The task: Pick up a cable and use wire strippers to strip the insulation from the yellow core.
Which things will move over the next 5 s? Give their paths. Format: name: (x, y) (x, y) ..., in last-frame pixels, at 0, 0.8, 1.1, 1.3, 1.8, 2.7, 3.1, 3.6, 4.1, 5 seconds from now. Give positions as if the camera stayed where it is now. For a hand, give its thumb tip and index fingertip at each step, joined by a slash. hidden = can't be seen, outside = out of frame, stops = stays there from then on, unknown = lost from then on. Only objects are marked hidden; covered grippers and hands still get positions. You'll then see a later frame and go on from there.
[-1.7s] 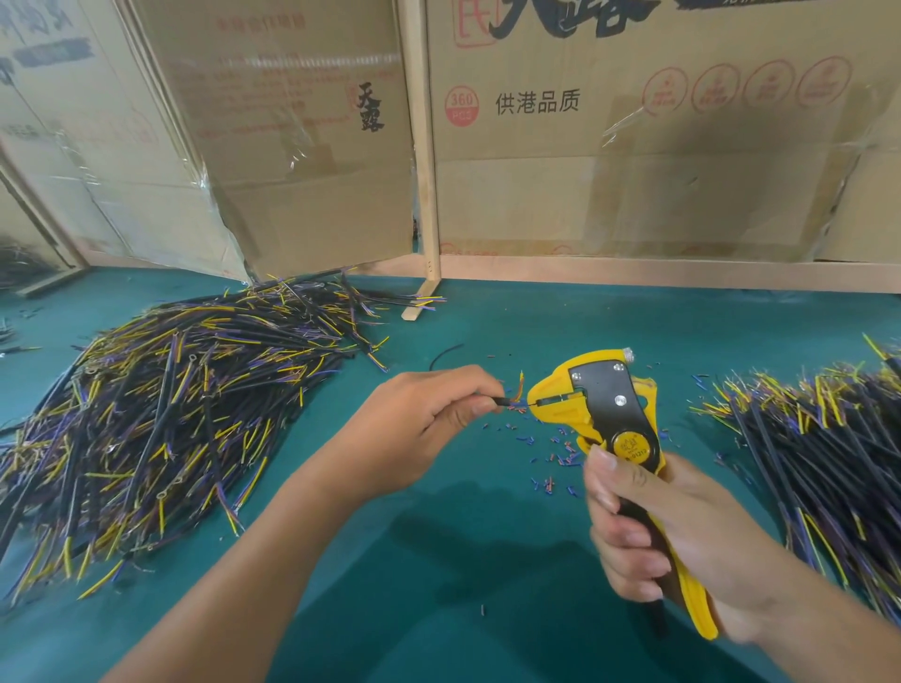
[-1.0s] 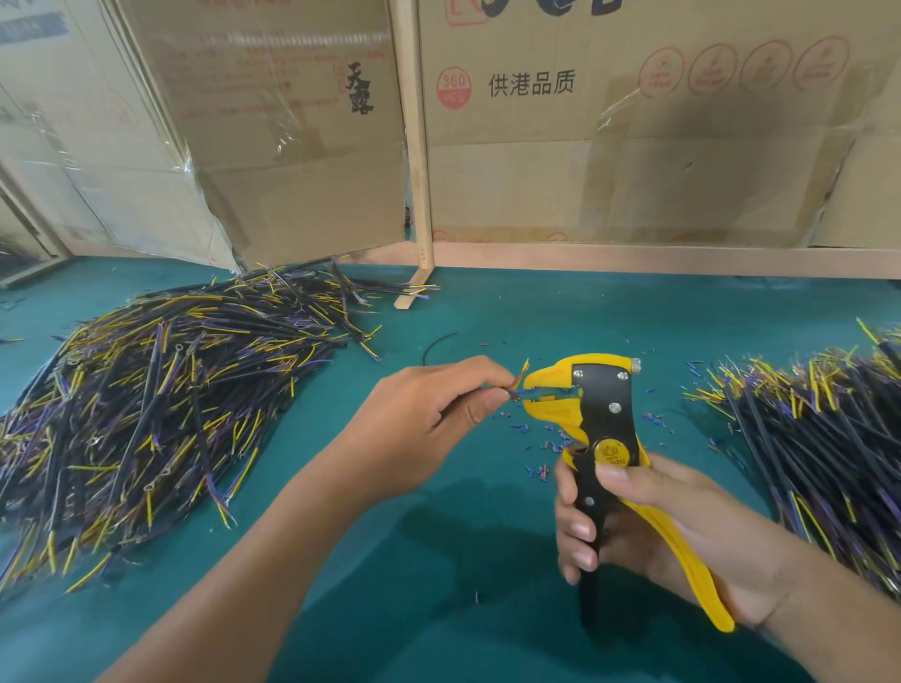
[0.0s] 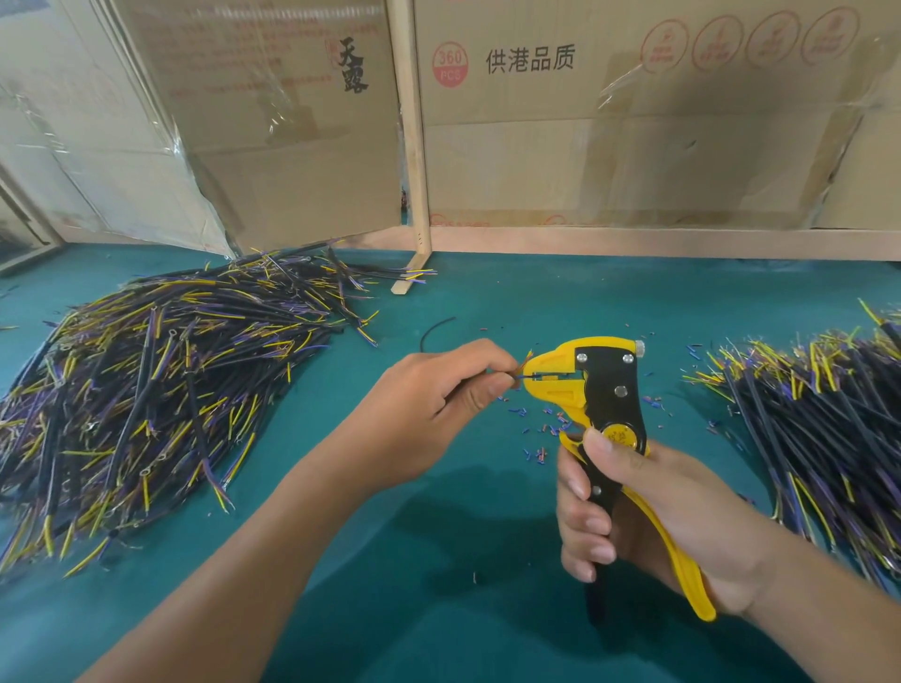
yellow and black wire stripper: (617, 441) (623, 405) (607, 418) (606, 420) (604, 420) (605, 419) (604, 419) (604, 426) (599, 430) (617, 429)
short black multi-core cable: (481, 376) (444, 366) (435, 372) (439, 372) (450, 375) (455, 371) (453, 371) (454, 378) (498, 366) (483, 375)
left hand: (508, 371)/(514, 383) (479, 355)/(475, 374) (472, 367)/(445, 387) (478, 365)/(473, 369) (489, 364)/(476, 353) (499, 365)/(500, 341) (495, 365)/(508, 355) (487, 359)/(505, 362) (497, 364)/(514, 354) (514, 367)/(498, 359)
right hand: (578, 441)/(579, 498) (591, 396)/(565, 428) (576, 426)/(547, 454) (571, 429)/(545, 458) (572, 431)/(541, 454) (571, 435)/(541, 454) (570, 435)/(540, 454) (570, 443)/(538, 464) (565, 451)/(537, 471) (572, 423)/(574, 481)

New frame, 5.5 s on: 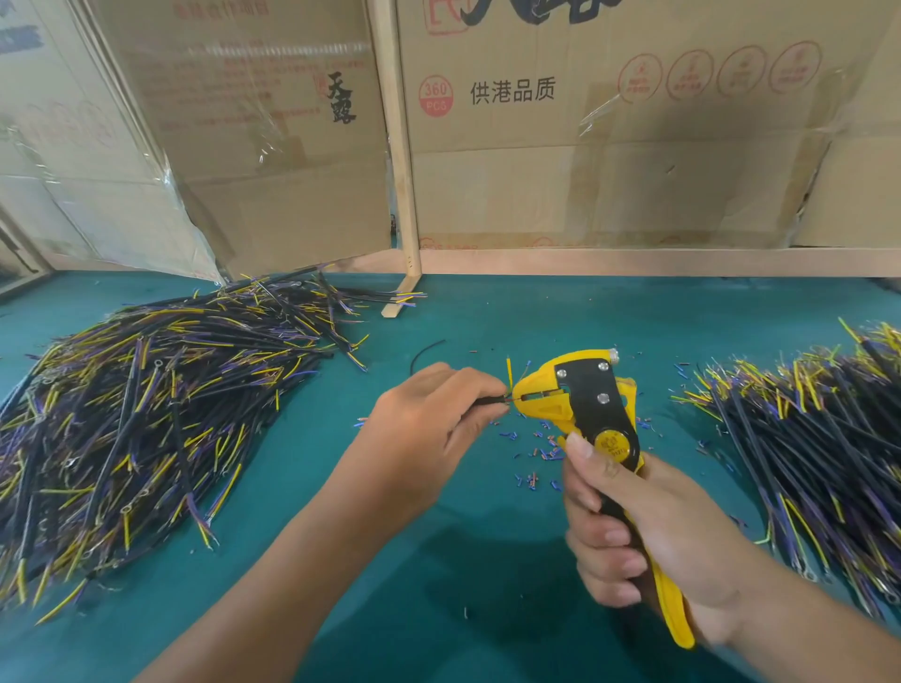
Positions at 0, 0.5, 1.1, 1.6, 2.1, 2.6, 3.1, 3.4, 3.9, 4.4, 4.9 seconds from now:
yellow and black wire stripper: (611, 449) (606, 447) (588, 466) (604, 435) (603, 435) (604, 439) (603, 436) stops
short black multi-core cable: (483, 403) (476, 400) (477, 395) (450, 385) (441, 404) (659, 388) hidden hidden hidden hidden hidden
short black multi-core cable: hidden hidden hidden hidden hidden hidden hidden hidden hidden (405, 396) (445, 430)
left hand: (492, 399)/(492, 395) (481, 396)/(484, 395) (479, 389)/(479, 385) (462, 381)/(461, 381) (473, 391)/(458, 406) (654, 304)/(645, 331) (605, 289)/(599, 307) (304, 360)/(298, 348) (274, 364)/(272, 362) (441, 337)/(437, 352) (470, 377)/(482, 368)
right hand: (565, 449)/(589, 509) (566, 453)/(592, 510) (577, 475)/(533, 511) (584, 432)/(545, 460) (576, 430)/(548, 454) (574, 429)/(555, 456) (572, 433)/(553, 460) (569, 432)/(548, 458) (570, 432)/(549, 458) (567, 434)/(546, 461) (570, 439)/(543, 463)

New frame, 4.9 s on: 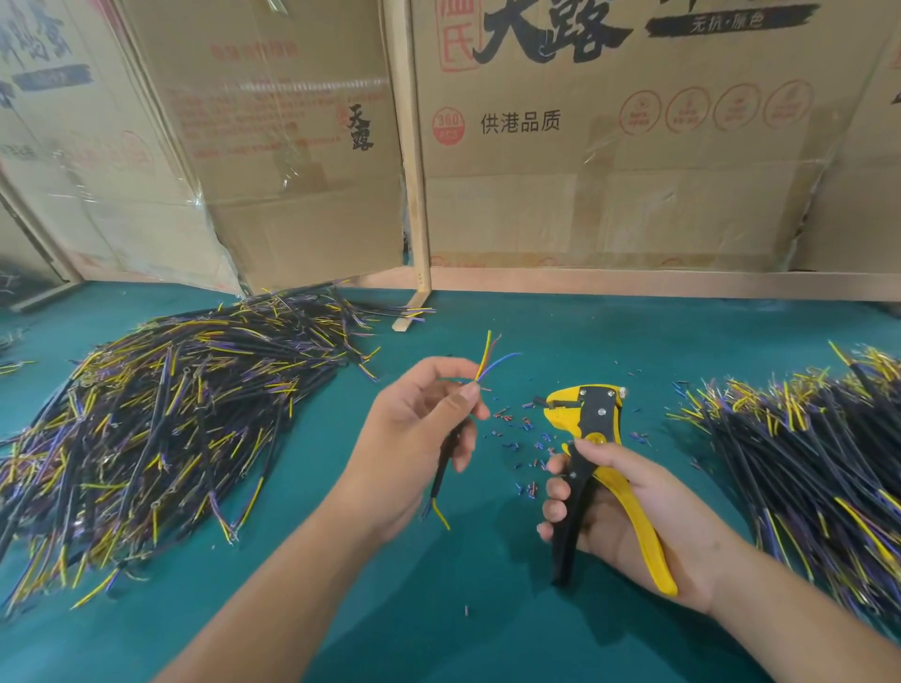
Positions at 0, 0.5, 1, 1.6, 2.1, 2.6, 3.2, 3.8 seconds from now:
yellow and black wire stripper: (591, 448) (595, 446) (594, 447) (594, 448) (593, 449) (597, 462) (593, 469) (603, 469)
short black multi-core cable: (450, 439) (456, 416) (458, 435) (460, 439) (461, 414) (467, 416) (462, 437) (466, 433)
left hand: (475, 390)/(486, 383) (469, 394)/(501, 379) (458, 395)/(461, 358) (463, 389)/(458, 361) (481, 399)/(486, 392) (491, 399)/(495, 411) stops
right hand: (566, 450)/(541, 473) (565, 447)/(543, 469) (566, 447)/(544, 470) (566, 446)/(544, 471) (564, 458)/(536, 479) (575, 479)/(542, 494) (565, 489)/(545, 509) (560, 471)/(574, 520)

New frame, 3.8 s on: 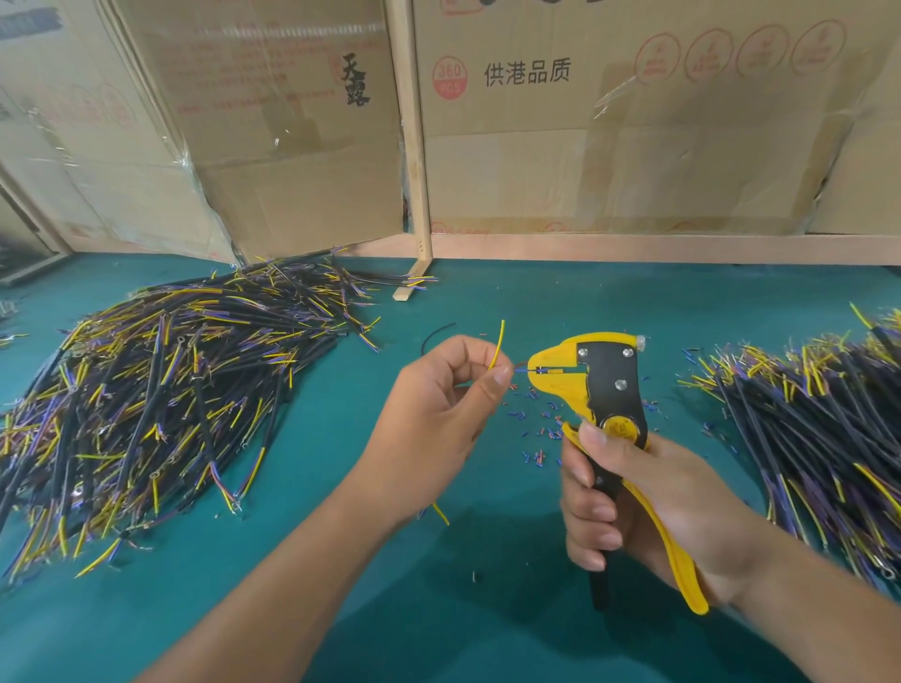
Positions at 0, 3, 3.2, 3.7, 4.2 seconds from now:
yellow and black wire stripper: (618, 434) hidden (605, 450) (610, 455) (607, 445)

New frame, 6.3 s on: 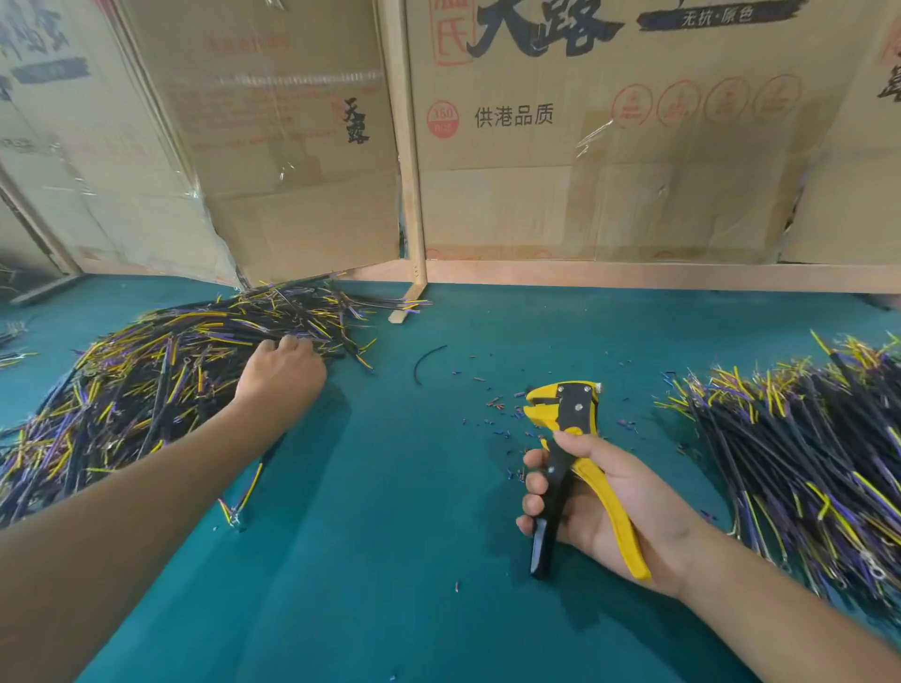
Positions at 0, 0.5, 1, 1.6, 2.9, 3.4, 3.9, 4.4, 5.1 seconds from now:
yellow and black wire stripper: (570, 442) (570, 443) (571, 442) (570, 443) (568, 443) (567, 441) (566, 442) (569, 440) (608, 418)
short black multi-core cable: hidden hidden hidden (417, 362) (448, 372) (445, 364) (434, 362) (438, 377) (480, 431)
left hand: (302, 374)/(311, 359) (303, 353)/(321, 345) (370, 324)/(370, 322) (411, 315)/(398, 332) (453, 387)/(472, 399) (461, 350)/(478, 349) (451, 357)/(455, 342) (472, 372)/(485, 352) (522, 427)/(533, 416)
right hand: (546, 437)/(523, 463) (545, 439)/(521, 465) (543, 439)/(522, 465) (537, 444)/(519, 471) (541, 442)/(517, 470) (543, 442)/(518, 469) (539, 442)/(517, 470) (545, 437)/(520, 464) (565, 414)/(553, 434)

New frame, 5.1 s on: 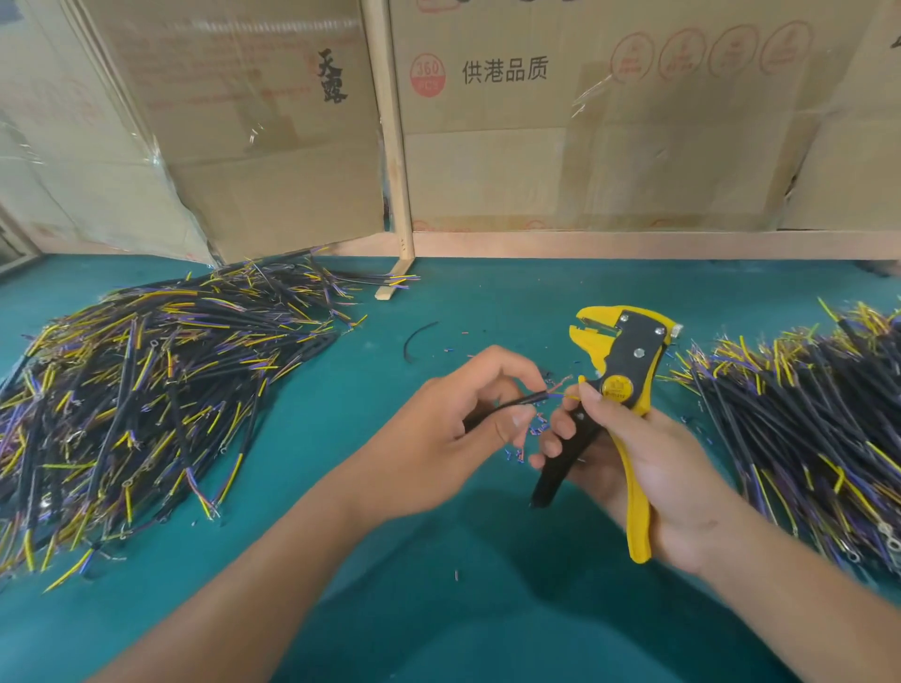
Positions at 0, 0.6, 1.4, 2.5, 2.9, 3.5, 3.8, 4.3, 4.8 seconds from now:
yellow and black wire stripper: (617, 393) (585, 417) stops
short black multi-core cable: (486, 413) (506, 421) (434, 436) (452, 421) stops
black cable with ring terminal: hidden hidden hidden (323, 382) (455, 370) (478, 366) (470, 369) (461, 367) (435, 358)
left hand: (525, 406)/(536, 394) (541, 414)/(556, 420) (463, 370)/(461, 392) (321, 355)/(312, 382) (462, 362)/(450, 342) (481, 378)/(473, 361) (481, 375)/(469, 359) (479, 362)/(464, 339) (449, 337)/(441, 317)
right hand: (570, 390)/(557, 412) (542, 422)/(529, 440) stops

